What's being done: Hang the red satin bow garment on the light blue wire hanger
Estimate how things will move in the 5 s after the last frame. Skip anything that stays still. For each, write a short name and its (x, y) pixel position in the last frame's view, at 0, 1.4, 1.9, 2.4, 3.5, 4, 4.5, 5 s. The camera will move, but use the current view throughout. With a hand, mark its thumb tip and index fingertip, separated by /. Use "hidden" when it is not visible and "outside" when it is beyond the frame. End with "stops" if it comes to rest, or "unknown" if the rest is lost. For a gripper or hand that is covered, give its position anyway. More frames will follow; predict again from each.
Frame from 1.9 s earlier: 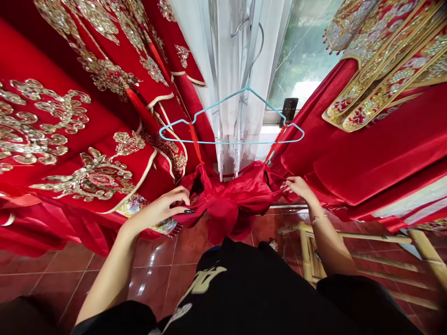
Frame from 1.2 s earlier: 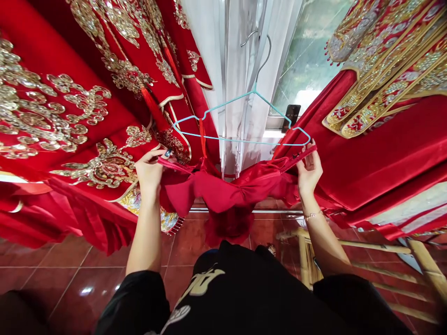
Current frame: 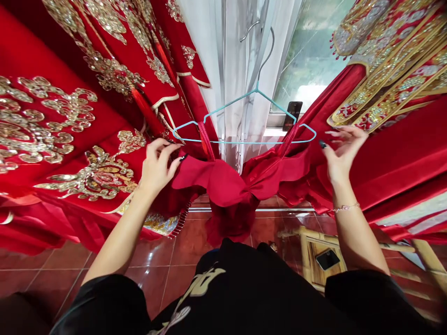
red satin bow garment: (234, 189) (238, 181) (241, 179) (247, 180) (240, 190) stops
right hand: (319, 144)/(336, 126) (315, 103)/(321, 110) (316, 97)/(315, 112) (316, 115)/(313, 119) (279, 134)/(292, 102) (290, 135)/(287, 113) (287, 136)/(286, 113) (289, 130)/(289, 116)

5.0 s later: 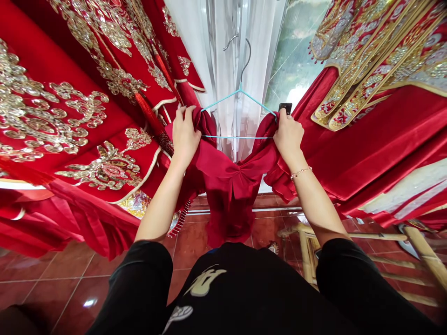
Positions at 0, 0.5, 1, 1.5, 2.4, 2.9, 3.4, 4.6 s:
red satin bow garment: (233, 182) (233, 175) (240, 193) (234, 193) (232, 226) (230, 223) (227, 228) (230, 197)
light blue wire hanger: (239, 114) (237, 119) (250, 108) (240, 112) stops
right hand: (276, 126)/(275, 113) (298, 130)/(302, 123) (300, 186)/(304, 176) (288, 184)/(291, 171) (268, 236)/(263, 237) unknown

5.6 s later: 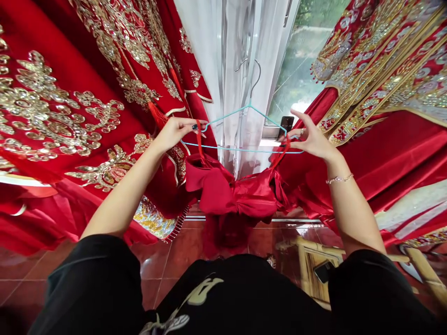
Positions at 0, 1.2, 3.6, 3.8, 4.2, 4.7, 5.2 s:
left hand: (199, 127)/(203, 129) (211, 193)/(206, 194) (182, 147)/(168, 142) (179, 136)/(154, 132) (181, 138)/(158, 129) (175, 129)/(152, 119) (190, 136)/(192, 119)
right hand: (285, 146)/(286, 114) (278, 179)/(282, 182) (301, 136)/(292, 130) (308, 133)/(312, 109) (287, 129)/(286, 108) (281, 143)/(281, 144) (283, 148)/(277, 139)

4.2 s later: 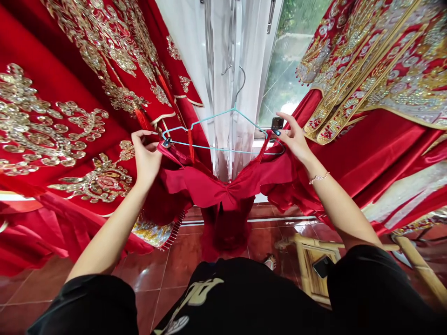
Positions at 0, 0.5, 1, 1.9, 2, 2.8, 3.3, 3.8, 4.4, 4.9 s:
red satin bow garment: (228, 195) (224, 193) (223, 192) (225, 191) (225, 187) (228, 186) (225, 181) (225, 187) (228, 192) (229, 194)
left hand: (172, 143)/(148, 135) (166, 134)/(141, 125) (181, 140)/(182, 123) (171, 126)/(169, 124) (171, 118)/(169, 116) (189, 87)/(189, 95) (214, 128)/(204, 123) (218, 136)/(223, 105) (210, 136)/(199, 117) (206, 147)/(203, 120)
right hand: (276, 129)/(274, 110) (271, 143)/(271, 143) (274, 148)/(268, 139) (283, 155)/(283, 149) (281, 150)/(284, 146) (276, 142)/(284, 144) (257, 114)/(269, 118) (254, 132)/(244, 113) (270, 145)/(268, 127) (257, 142)/(268, 121)

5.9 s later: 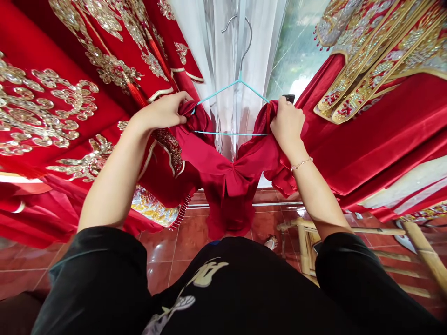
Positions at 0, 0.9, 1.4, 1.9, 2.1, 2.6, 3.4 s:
red satin bow garment: (231, 177) (232, 175) (232, 176) (231, 174) (229, 165) (235, 174) (238, 205)
left hand: (191, 121)/(194, 107) (197, 124)/(203, 101) (191, 123)/(198, 102) (180, 105)/(180, 110) (156, 102)/(160, 104) (157, 140)/(156, 126) (197, 198)/(205, 197)
right hand: (271, 110)/(274, 105) (276, 119)/(275, 106) (277, 119)/(276, 110) (282, 91)/(281, 113) (291, 116)/(294, 115) (314, 132)/(329, 121) (278, 184)/(273, 177)

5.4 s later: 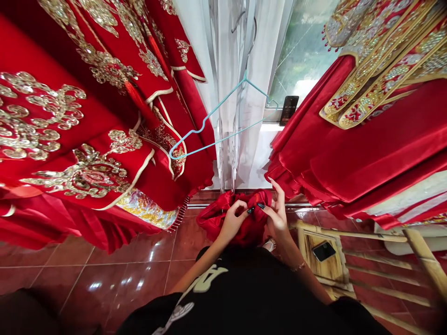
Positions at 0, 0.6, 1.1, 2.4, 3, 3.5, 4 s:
red satin bow garment: (236, 219) (239, 219) (229, 219) (238, 197) (224, 198) (223, 199) (229, 193)
left hand: (253, 209)/(246, 211) (243, 209)/(238, 225) (242, 217)/(243, 225) (180, 183)/(126, 159) (166, 121)/(108, 81) (168, 122)/(114, 76) (163, 119)/(103, 49)
right hand: (260, 205)/(271, 181) (273, 209)/(265, 200) (244, 216)/(242, 207) (288, 140)/(297, 121) unknown

